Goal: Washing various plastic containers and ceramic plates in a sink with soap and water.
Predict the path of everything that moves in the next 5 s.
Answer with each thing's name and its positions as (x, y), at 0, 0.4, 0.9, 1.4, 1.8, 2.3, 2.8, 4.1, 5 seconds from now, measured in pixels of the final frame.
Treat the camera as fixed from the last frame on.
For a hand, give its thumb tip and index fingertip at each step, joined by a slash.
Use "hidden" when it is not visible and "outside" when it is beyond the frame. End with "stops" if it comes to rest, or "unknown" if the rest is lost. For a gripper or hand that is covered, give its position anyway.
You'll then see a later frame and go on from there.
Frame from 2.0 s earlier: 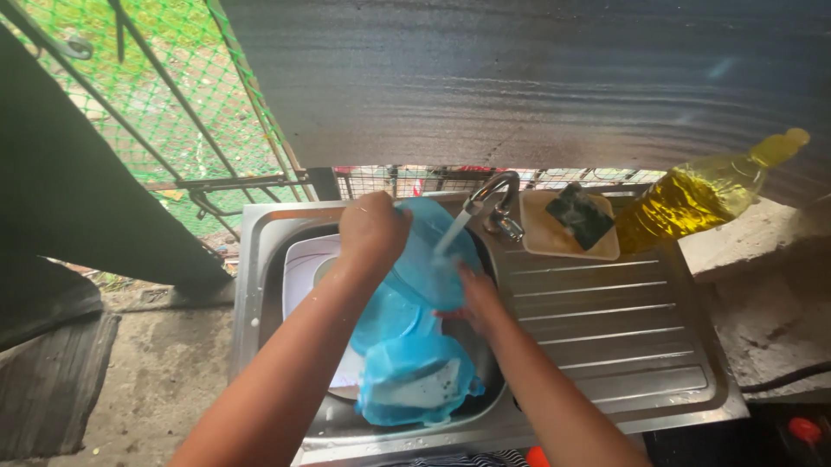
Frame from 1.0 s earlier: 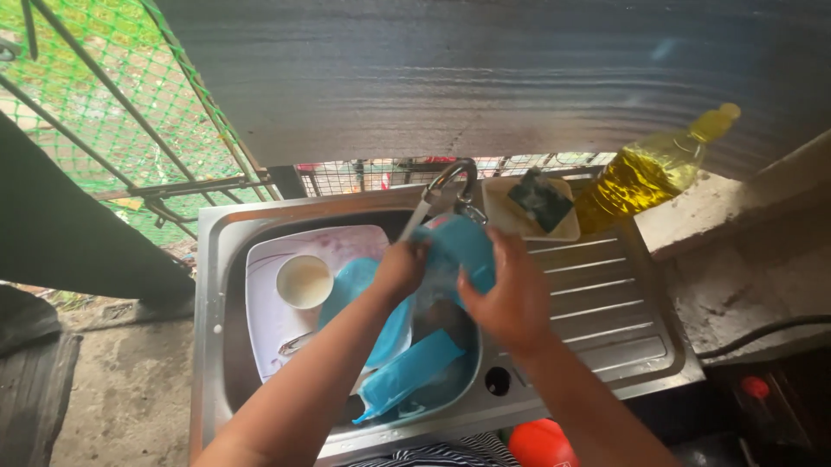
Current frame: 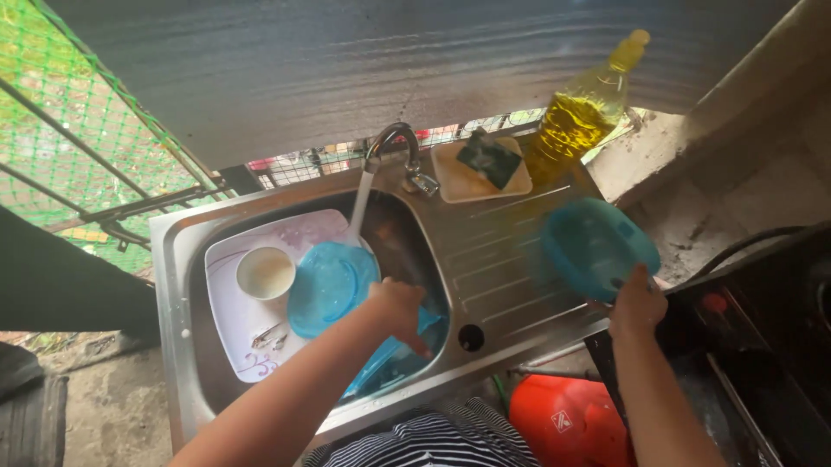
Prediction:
blue plastic container with tabs: (396, 353) (399, 332) (338, 237) (398, 240) (345, 243) (322, 235) (381, 235) (339, 246) (356, 233)
left hand: (424, 354)/(412, 303) (390, 290)/(391, 280) (309, 237)/(283, 228) (363, 239)/(355, 228) (301, 217)/(293, 218) (273, 223)/(275, 237) (332, 197)/(356, 212) (284, 232)/(308, 220) (313, 214)/(338, 206)
right hand: (636, 257)/(626, 266) (594, 253)/(627, 242) (387, 238)/(381, 238) (428, 231)/(435, 196) (401, 228)/(390, 239) (362, 196)/(364, 204) (401, 247)/(412, 201) (362, 205)/(368, 212) (406, 251)/(400, 213)

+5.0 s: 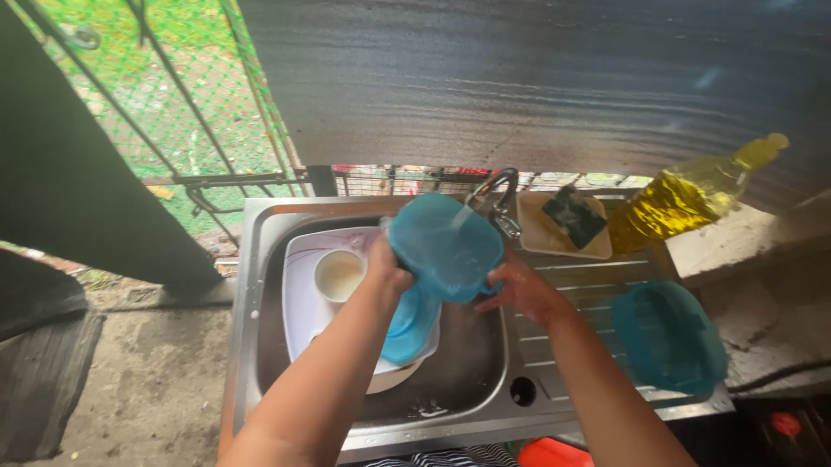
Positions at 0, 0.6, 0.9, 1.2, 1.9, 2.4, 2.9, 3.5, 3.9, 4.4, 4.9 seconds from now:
blue plastic container with tabs: (444, 246) (464, 267) (444, 254) (444, 242) (477, 247) (437, 254) (438, 246) (448, 254) (495, 264) (431, 243) (466, 254)
left hand: (396, 217)/(421, 215) (430, 228)/(437, 234) (424, 217)/(427, 198) (396, 234)/(400, 213) (419, 212)/(421, 228) (404, 203)/(398, 211) (389, 205)/(384, 214) (402, 215)/(398, 223) (452, 246)/(440, 242) (421, 203)/(403, 211) (418, 245)/(409, 248)
right hand: (488, 276)/(485, 237) (511, 310)/(488, 276) (479, 264)/(469, 262) (484, 231)/(488, 217) (422, 220)/(417, 231) (443, 246)/(460, 261) (432, 278)/(426, 277) (489, 252)/(497, 207) (535, 254)/(541, 227) (452, 248)/(446, 247) (505, 235)/(501, 239)

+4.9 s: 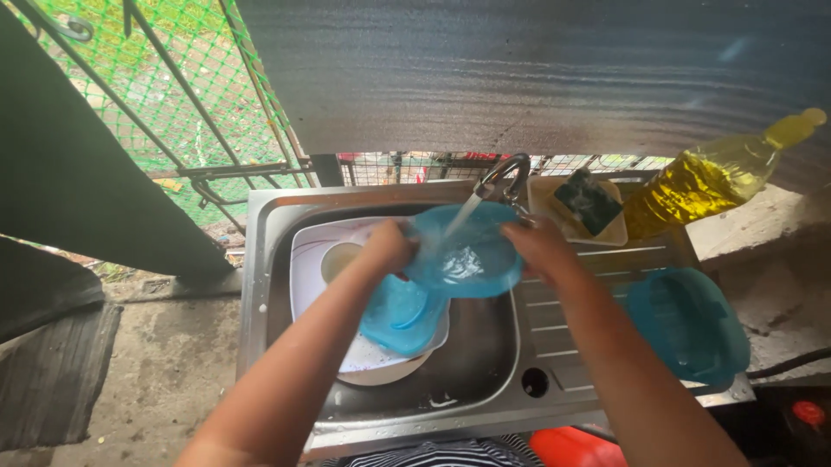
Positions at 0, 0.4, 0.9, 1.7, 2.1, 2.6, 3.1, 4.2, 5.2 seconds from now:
blue plastic container with tabs: (465, 249) (489, 242) (453, 248) (500, 254) (518, 274) (739, 311) (725, 309) (694, 314) (694, 314)
blue plastic lid: (403, 313) (403, 313) (403, 313) (403, 313) (403, 313) (403, 313) (403, 313) (431, 271) (427, 254)
left hand: (416, 241)/(406, 243) (459, 223)/(452, 221) (429, 205)/(413, 213) (464, 243)/(451, 251) (520, 271)/(526, 253) (636, 278)/(627, 268) (560, 283)/(567, 269) (400, 206)/(406, 242) (396, 232)/(392, 238)
right hand: (504, 229)/(501, 232) (494, 251)/(530, 209) (508, 241)/(490, 247) (528, 250)/(546, 229) (521, 346)/(535, 287) (816, 345)/(820, 344) (782, 324)/outside (442, 260)/(446, 242) (471, 248)/(465, 238)

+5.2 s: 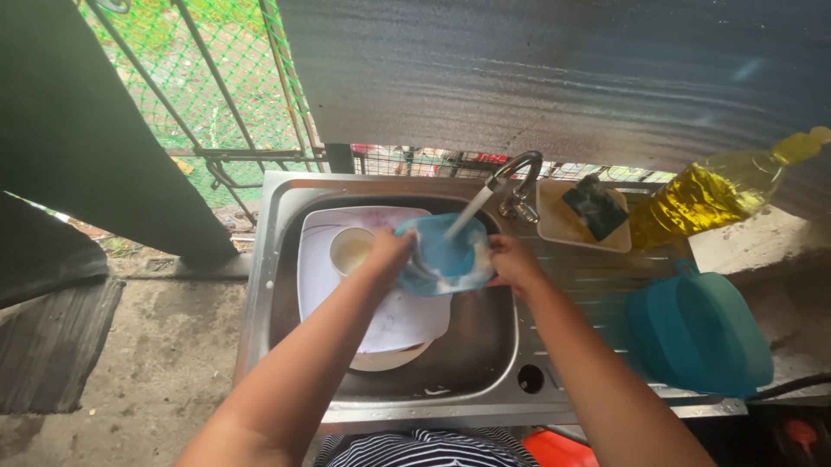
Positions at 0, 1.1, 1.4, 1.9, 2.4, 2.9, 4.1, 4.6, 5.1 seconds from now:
blue plastic lid: (443, 254) (417, 266) (421, 259) (417, 260) (412, 254) (429, 250) (410, 212) (423, 222) (420, 223)
left hand: (413, 230)/(408, 236) (376, 247)/(380, 242) (380, 242)/(383, 236) (377, 240)/(378, 241) (372, 234)/(376, 240) (379, 225)/(384, 225) (382, 199)/(381, 192) (402, 211)/(399, 203) (401, 214)/(398, 209)
right hand: (486, 252)/(480, 242) (608, 247)/(647, 255) (555, 267)/(573, 252) (581, 272)/(577, 253) (482, 234)/(467, 231) (468, 218)/(472, 205) (452, 225)/(444, 222) (449, 223)/(462, 214) (443, 247)/(444, 239)

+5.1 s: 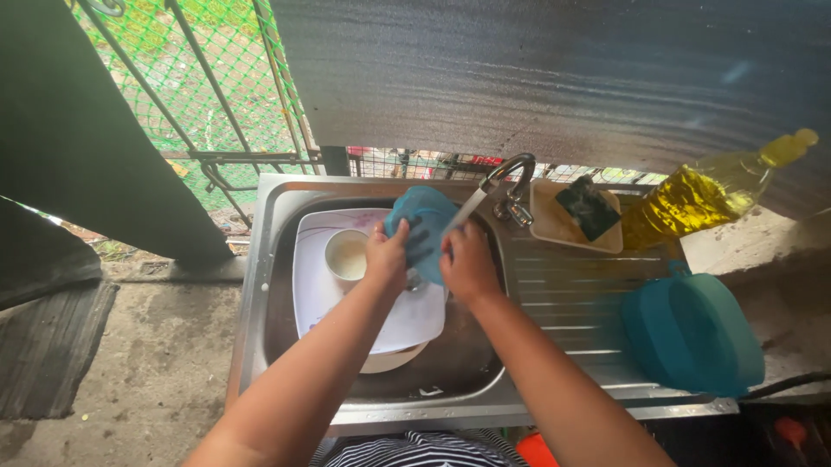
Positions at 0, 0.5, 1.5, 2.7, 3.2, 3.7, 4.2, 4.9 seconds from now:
blue plastic lid: (426, 232) (445, 236) (471, 245) (500, 267) (511, 278) (599, 274) (714, 327) (712, 343)
left hand: (406, 222)/(402, 217) (408, 216)/(415, 215) (426, 206)/(452, 225) (456, 270)/(457, 261) (460, 273)/(460, 278) (525, 263)/(534, 255) (631, 319)/(652, 302) (494, 279)/(489, 288)
right hand: (449, 255)/(449, 248) (436, 230)/(434, 215) (496, 250)/(513, 225) (528, 283)/(536, 254) (538, 329)/(541, 300) (644, 314)/(664, 310) (778, 397)/(775, 342) (618, 327)/(625, 289)

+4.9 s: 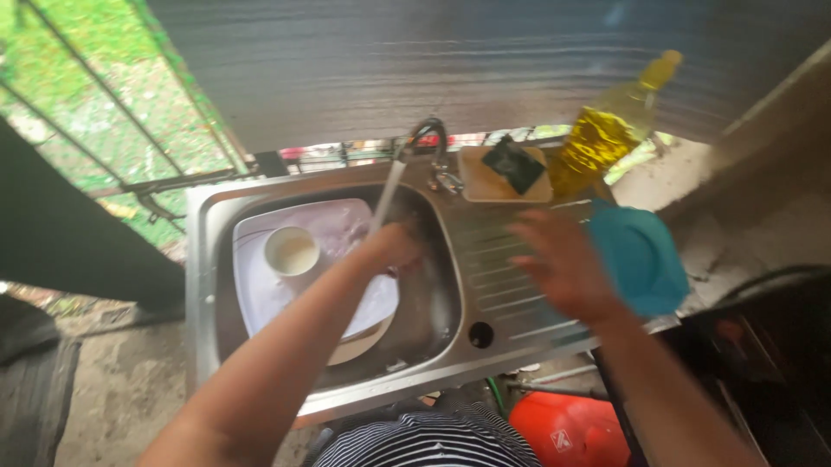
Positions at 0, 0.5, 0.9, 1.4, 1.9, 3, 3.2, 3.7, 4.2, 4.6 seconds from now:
small white cup: (292, 253) (282, 261) (335, 229) (374, 229) (366, 233) (366, 219) (365, 220) (382, 211) (392, 213) (377, 204)
left hand: (421, 251)/(420, 260) (261, 275)/(259, 249) (315, 240)/(317, 219) (361, 234)/(368, 237) (355, 209)/(353, 221) (361, 198)/(377, 202) (359, 202)/(376, 210) (349, 183)/(362, 195) (371, 185)/(398, 198) (366, 181)/(386, 196)
right hand: (514, 263)/(514, 228) (340, 289)/(327, 258) (359, 214)/(351, 227) (395, 219)/(392, 209) (373, 225)/(380, 237) (385, 233)/(357, 203) (370, 237)/(360, 202) (399, 187)/(386, 195) (403, 194)/(392, 194) (350, 222)/(355, 228)

